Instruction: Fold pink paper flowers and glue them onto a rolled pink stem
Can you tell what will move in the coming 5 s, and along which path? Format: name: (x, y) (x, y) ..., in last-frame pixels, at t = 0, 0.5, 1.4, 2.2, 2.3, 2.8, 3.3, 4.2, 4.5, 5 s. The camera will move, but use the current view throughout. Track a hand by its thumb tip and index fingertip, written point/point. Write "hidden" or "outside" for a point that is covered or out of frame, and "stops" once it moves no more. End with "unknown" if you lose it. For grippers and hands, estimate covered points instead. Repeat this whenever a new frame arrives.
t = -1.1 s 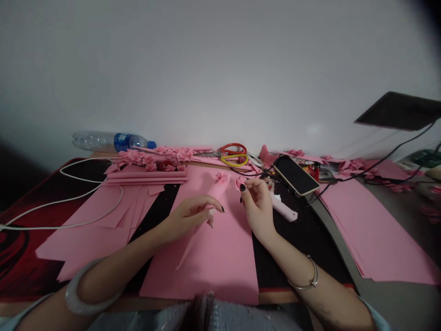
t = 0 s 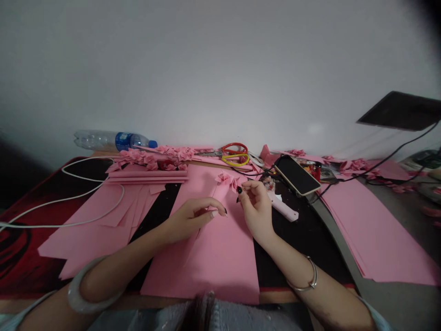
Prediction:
rolled pink paper stem: (209, 216) (208, 219) (211, 218) (209, 215) (209, 214) (203, 204) (206, 205) (200, 202) (197, 199) (198, 197)
pink paper flower: (236, 184) (234, 185) (232, 189) (232, 188) (232, 186) (230, 184) (229, 188) (225, 183) (221, 178) (220, 175)
left hand: (215, 212)/(225, 215) (216, 214)/(224, 211) (217, 219)/(214, 211) unknown
right hand: (241, 192)/(242, 187) (240, 192)/(240, 187) (237, 194)/(240, 194) (237, 194)/(238, 192) (238, 194)/(238, 189) (240, 194)/(238, 185) (238, 195)/(234, 190) (242, 191)/(237, 189) (261, 191)/(263, 182) (272, 206)/(274, 192)

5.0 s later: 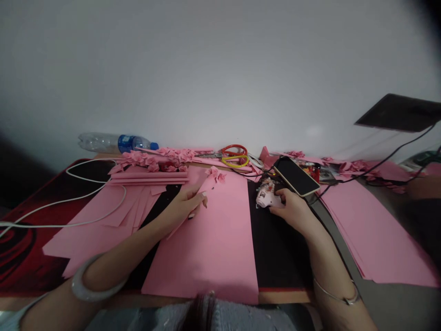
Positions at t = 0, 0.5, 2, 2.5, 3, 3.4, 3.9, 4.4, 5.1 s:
rolled pink paper stem: (198, 199) (198, 196) (207, 205) (206, 206) (204, 199) (191, 192) (191, 192) (199, 196) (221, 208)
pink paper flower: (220, 177) (219, 174) (229, 183) (229, 183) (224, 176) (206, 164) (206, 164) (213, 166) (224, 173)
pale pink hot glue gun: (271, 198) (271, 190) (248, 201) (248, 202) (248, 204) (257, 193) (270, 192) (266, 194) (271, 200)
left hand: (208, 193)/(206, 204) (207, 192)/(204, 202) (217, 204)/(214, 211) (217, 203)/(217, 209) (212, 198)/(211, 205) (201, 187)/(199, 192) (201, 187)/(199, 192) (203, 186)/(206, 196) (225, 204)/(226, 206)
right hand: (272, 207)/(274, 194) (267, 201)/(265, 200) (244, 210)/(242, 210) (243, 211)/(240, 204) (245, 212)/(247, 214) (258, 203)/(259, 190) (275, 203)/(276, 193) (271, 198)/(273, 184) (214, 226)/(214, 226)

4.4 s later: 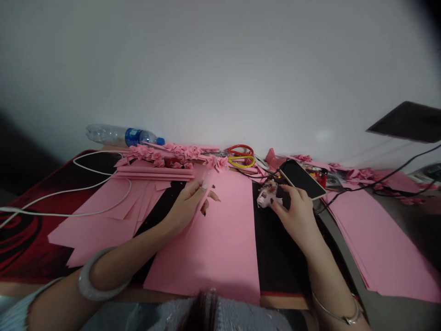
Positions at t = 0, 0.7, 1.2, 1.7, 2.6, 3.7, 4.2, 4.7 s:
rolled pink paper stem: (205, 194) (226, 207) (235, 202) (238, 203) (238, 201) (237, 201) (230, 205) (228, 207)
pink paper flower: (220, 165) (231, 173) (246, 171) (248, 171) (248, 170) (245, 169) (238, 171) (237, 173)
pale pink hot glue gun: (271, 197) (277, 203) stops
pink paper flower: hidden hidden hidden (157, 161) (221, 192) (213, 188) hidden hidden
left hand: (210, 185)/(212, 194) (231, 204)/(232, 206) (160, 156)/(161, 152) (158, 164)/(159, 161) (211, 196)/(218, 195) (205, 186)/(207, 185) (227, 212)/(220, 211) (230, 208)/(219, 218)
right hand: (276, 201)/(279, 187) (218, 225)/(218, 226) (227, 218)/(226, 220) (229, 215)/(229, 218) (230, 214)/(230, 219) (233, 212)/(230, 218) (223, 226)/(221, 223) (221, 230)/(220, 229)

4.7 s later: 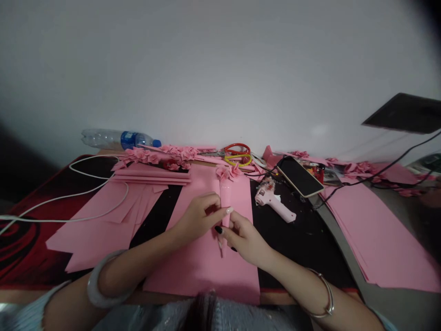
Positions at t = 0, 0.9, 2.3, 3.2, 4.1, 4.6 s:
rolled pink paper stem: (225, 206) (236, 200) (222, 206) (226, 205) stops
pink paper flower: (234, 172) (248, 168) (227, 172) (234, 170) stops
pink paper flower: hidden (207, 199) (207, 199) (207, 199) (206, 197) (207, 185)
left hand: (227, 207)/(216, 217) (188, 169)/(190, 181) (212, 189)/(213, 194) (202, 182)/(204, 187) (202, 197)/(204, 200) (201, 187)/(203, 185)
right hand: (219, 229)/(218, 228) (228, 214)/(225, 213) (216, 224)/(208, 224) (219, 223)/(214, 224) (221, 223)/(217, 220) (220, 220)/(217, 220)

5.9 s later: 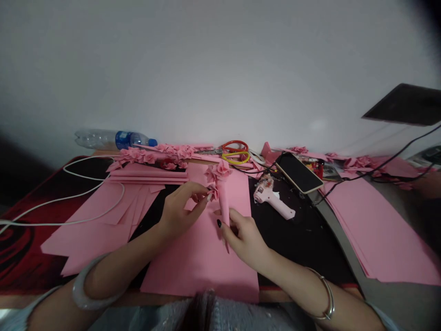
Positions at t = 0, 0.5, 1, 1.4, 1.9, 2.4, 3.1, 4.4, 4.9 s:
pink paper flower: (223, 169) (219, 171) (217, 171) (219, 171) (216, 173) (214, 175) (214, 174) hidden hidden
pink paper flower: (212, 191) (212, 192) (211, 190) (211, 191) (210, 190) (209, 189) (209, 189) (218, 182) (212, 186)
left hand: (205, 196)/(207, 196) (206, 197)/(207, 196) (206, 196)/(205, 196) (206, 197)/(205, 198) (206, 197)/(205, 197) (205, 195)/(202, 199) (206, 193)/(200, 200) (204, 191)/(199, 185) (197, 181)/(196, 178)
right hand: (221, 224)/(215, 219) (221, 226)/(212, 216) (221, 227)/(212, 217) (221, 226)/(213, 216) (221, 227)/(213, 217) (221, 229)/(212, 216) (220, 230)/(211, 216) (226, 216)/(219, 214) (227, 217)/(217, 210)

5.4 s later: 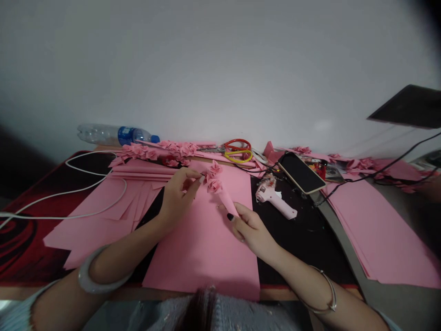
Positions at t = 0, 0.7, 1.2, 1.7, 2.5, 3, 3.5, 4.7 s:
pink paper flower: (214, 185) (216, 179) (206, 180) (206, 179) (209, 178) (209, 177) (208, 178) (214, 186)
left hand: (201, 179)/(199, 179) (217, 186)/(222, 186) (213, 182)/(218, 187) (214, 184)/(214, 185) (214, 183)/(216, 186) (215, 183)/(216, 186) (217, 184)/(219, 187) (227, 200)/(232, 200)
right hand: (228, 215)/(218, 207) (231, 207)/(223, 213) (223, 218)/(223, 226) (224, 216)/(225, 225) (225, 215)/(220, 221) (225, 215)/(218, 218) (224, 216)/(218, 220) (224, 217)/(225, 227)

